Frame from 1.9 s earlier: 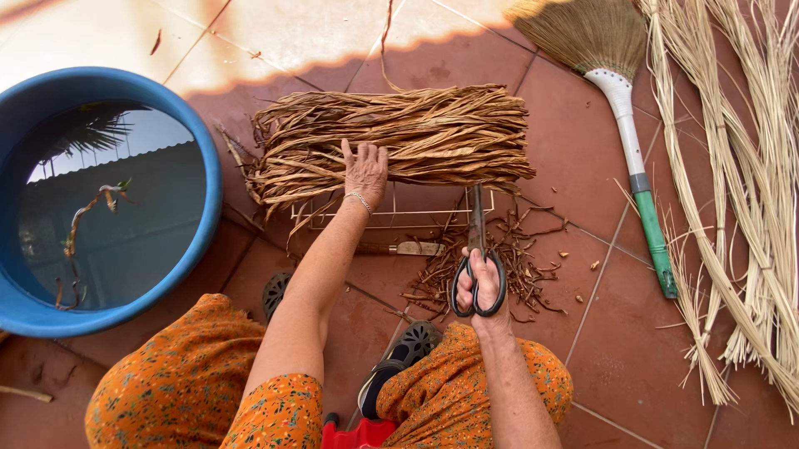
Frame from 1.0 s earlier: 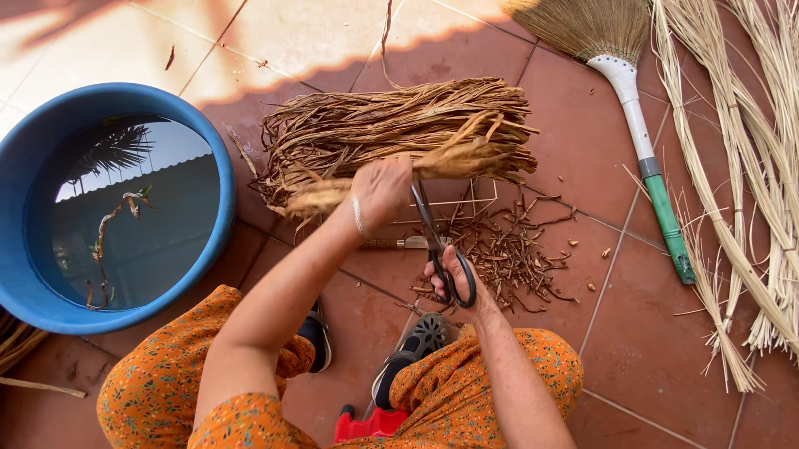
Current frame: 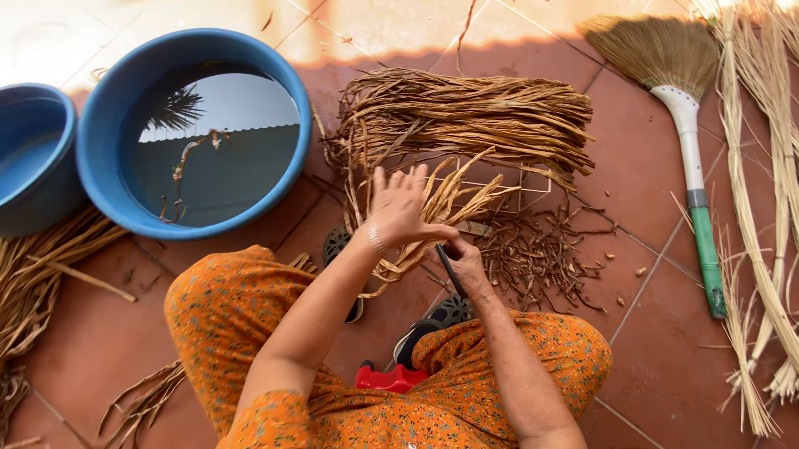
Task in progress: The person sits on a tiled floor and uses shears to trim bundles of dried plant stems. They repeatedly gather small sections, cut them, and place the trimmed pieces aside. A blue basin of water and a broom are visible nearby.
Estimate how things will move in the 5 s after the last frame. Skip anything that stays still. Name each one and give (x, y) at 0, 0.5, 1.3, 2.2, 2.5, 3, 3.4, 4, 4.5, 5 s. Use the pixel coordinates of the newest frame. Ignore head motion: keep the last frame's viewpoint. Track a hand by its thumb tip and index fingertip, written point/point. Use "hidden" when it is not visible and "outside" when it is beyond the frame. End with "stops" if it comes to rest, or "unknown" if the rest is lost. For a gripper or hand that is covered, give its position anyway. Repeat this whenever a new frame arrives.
black-handled metal shears: (449, 268) (449, 261) (439, 211) (398, 219) (404, 214) (407, 215) (398, 222) (414, 211) (396, 223) (393, 224)
small bunch of dried brown stems: (406, 253) (400, 230) (301, 171) (326, 211) (327, 210) (326, 214) (328, 213) (335, 212) (329, 216) (332, 218)
left hand: (455, 240)/(418, 164) (454, 226)/(451, 211) (304, 139)/(313, 158) (346, 207)/(340, 200) (348, 212)/(345, 203) (339, 208)/(345, 202) (339, 204)/(342, 205) (335, 202)/(353, 207) (333, 204)/(344, 213) (340, 207)/(350, 212)
right hand: (425, 251)/(431, 244) (434, 251)/(437, 232) (446, 215)/(433, 210) (408, 231)/(388, 208) (410, 220)/(391, 213) (410, 226)/(401, 204) (404, 238)/(391, 211) (416, 225)/(402, 216) (405, 238)/(389, 210) (391, 240)/(387, 212)

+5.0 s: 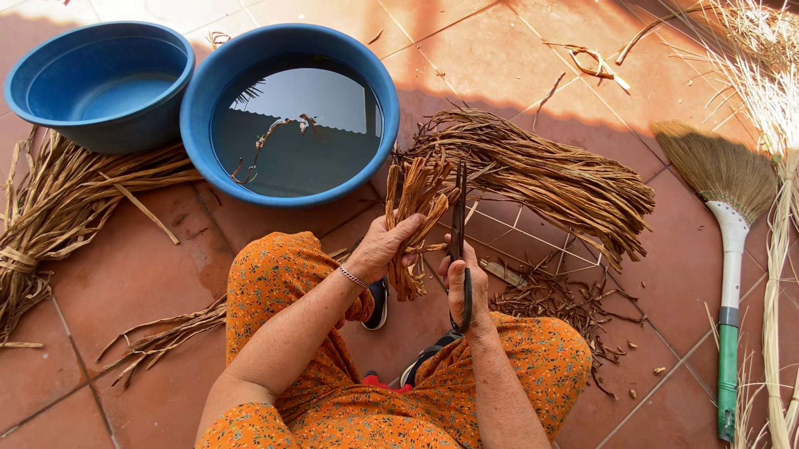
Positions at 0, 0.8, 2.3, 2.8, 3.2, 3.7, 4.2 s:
black-handled metal shears: (458, 247) (461, 247) (464, 246) (496, 250) (455, 254) (456, 252) (500, 251)
left hand: (417, 216)/(422, 224) (415, 212)/(420, 225) (420, 220)/(418, 213) (411, 213)/(414, 212) (411, 212)/(415, 212) (418, 220)/(424, 221) (415, 219)/(417, 208)
right hand: (458, 260)/(450, 235) (464, 257)/(446, 263) (470, 260)/(452, 238) (501, 267)/(474, 242) (460, 268)/(445, 249) (453, 263)/(446, 255) (510, 272)/(482, 243)

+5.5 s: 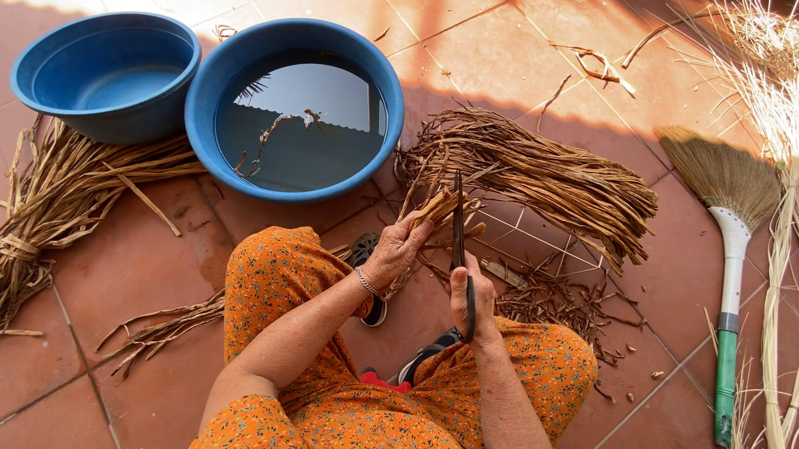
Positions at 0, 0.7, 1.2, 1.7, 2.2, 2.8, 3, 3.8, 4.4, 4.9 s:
black-handled metal shears: (459, 253) (505, 254) (474, 260) (461, 262) (473, 252) (532, 215) (528, 214) (530, 229) stops
small bunch of dried brown stems: (415, 227) (420, 228) (419, 232) (420, 232) (418, 224) (361, 182) (373, 165) (443, 235) (466, 225) (536, 210)
left hand: (429, 224)/(436, 216) (433, 225)/(427, 211) (427, 224)/(431, 217) (432, 228)/(426, 227) (424, 217)/(427, 210) (389, 199)/(387, 177) (395, 184)/(396, 163) (470, 256)/(471, 248) (506, 237)/(501, 233) unknown
right hand: (460, 268)/(459, 250) (519, 269)/(491, 241) (477, 261)/(462, 253) (466, 271)/(447, 265) (472, 259)/(458, 257) (520, 231)/(541, 215) (516, 236)/(534, 222) (479, 216)/(463, 195) (502, 217)/(513, 144) (468, 253)/(476, 231)

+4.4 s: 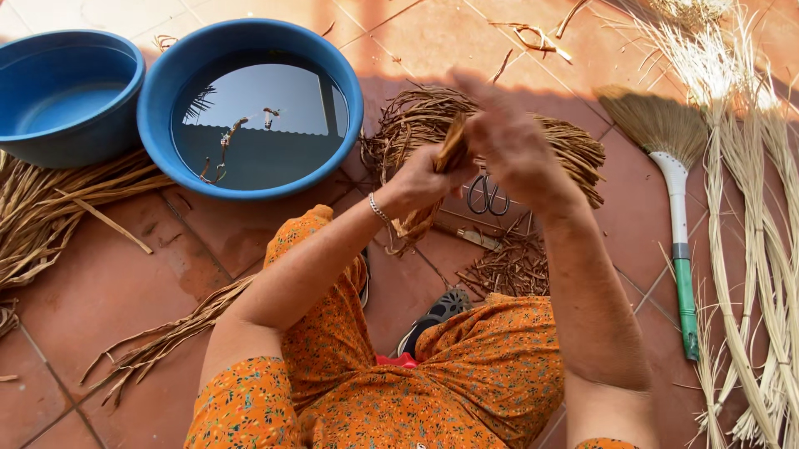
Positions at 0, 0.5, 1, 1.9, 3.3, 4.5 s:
black-handled metal shears: (486, 187) (486, 187) (486, 187) (486, 187) (506, 189) (462, 268)
small bunch of dried brown stems: (439, 168) (497, 138) (436, 132) (496, 258) (405, 236) (409, 244)
right hand: (471, 132)/(471, 77) (446, 186)/(450, 167) (508, 238)/(505, 234) (503, 259)/(508, 257) (493, 192)/(516, 190) (464, 279)/(451, 266)

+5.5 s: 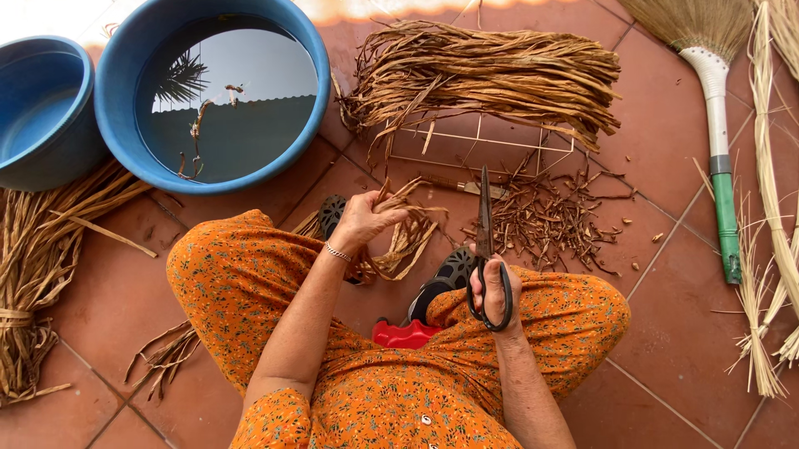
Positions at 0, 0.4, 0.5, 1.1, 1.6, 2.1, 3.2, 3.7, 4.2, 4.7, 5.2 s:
black-handled metal shears: (484, 253) (470, 269) (462, 273) (443, 256) (455, 252) (493, 230) (451, 240) (440, 220) (478, 244) (454, 260) (448, 242)
small bunch of dried brown stems: (393, 231) (373, 210) (369, 199) (371, 191) (370, 199) (373, 207) (371, 165) (372, 161) (356, 163) (354, 186) (358, 197)
left hand: (403, 210)/(397, 204) (388, 183)/(388, 182) (383, 171)/(385, 170) (382, 158)/(386, 156) (375, 164)/(380, 162) (374, 200)/(380, 193) (389, 134)/(391, 137) (393, 126)/(397, 129) (364, 140)/(365, 133) (359, 175)/(367, 164) (359, 184)/(368, 176)
right hand: (495, 261)/(471, 248) (489, 289)/(456, 265) (484, 292)/(448, 272) (472, 260)/(423, 258) (469, 253)/(434, 248) (523, 241)/(471, 222) (434, 257)/(466, 221) (428, 235)/(454, 218) (484, 250)/(463, 249) (484, 264)/(432, 263) (477, 243)/(426, 243)

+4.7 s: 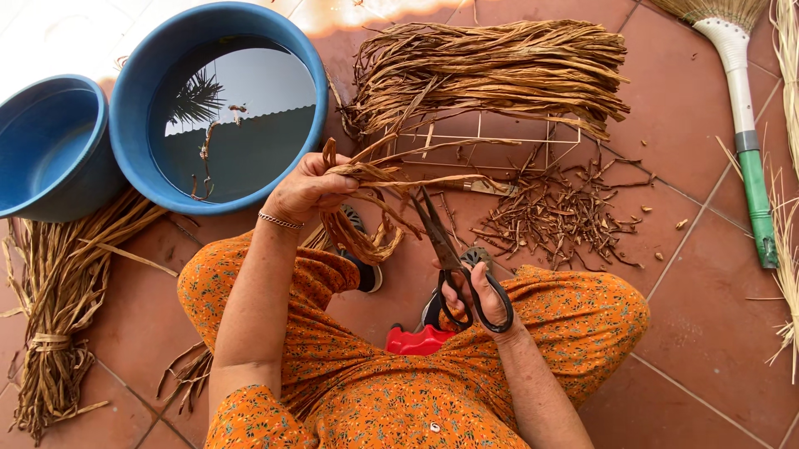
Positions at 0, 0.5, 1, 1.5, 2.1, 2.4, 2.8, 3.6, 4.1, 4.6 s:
black-handled metal shears: (451, 261) (445, 243) (460, 251) (451, 260) (449, 258) (446, 258) (456, 259) (448, 261) (473, 243) (453, 268)
small bunch of dried brown stems: (347, 193) (353, 203) (351, 195) (359, 204) (365, 210) (368, 209) (368, 208) (376, 221) (374, 207) (352, 186)
left hand: (351, 182)/(359, 171) (354, 191)/(361, 182) (353, 176)/(352, 168) (374, 172)/(379, 179) (390, 180)/(396, 182) (396, 184)/(400, 183) (393, 176)/(397, 181) (398, 186)/(403, 194) (392, 178)/(392, 180) (360, 145)/(361, 143)
right hand: (483, 263)/(434, 264) (475, 242)/(427, 244) (470, 260)/(445, 252) (457, 286)/(449, 250) (459, 279)/(444, 253) (462, 274)/(440, 255) (490, 274)/(441, 263) (436, 280)/(450, 241) (474, 265)/(461, 240) (471, 286)/(447, 261)

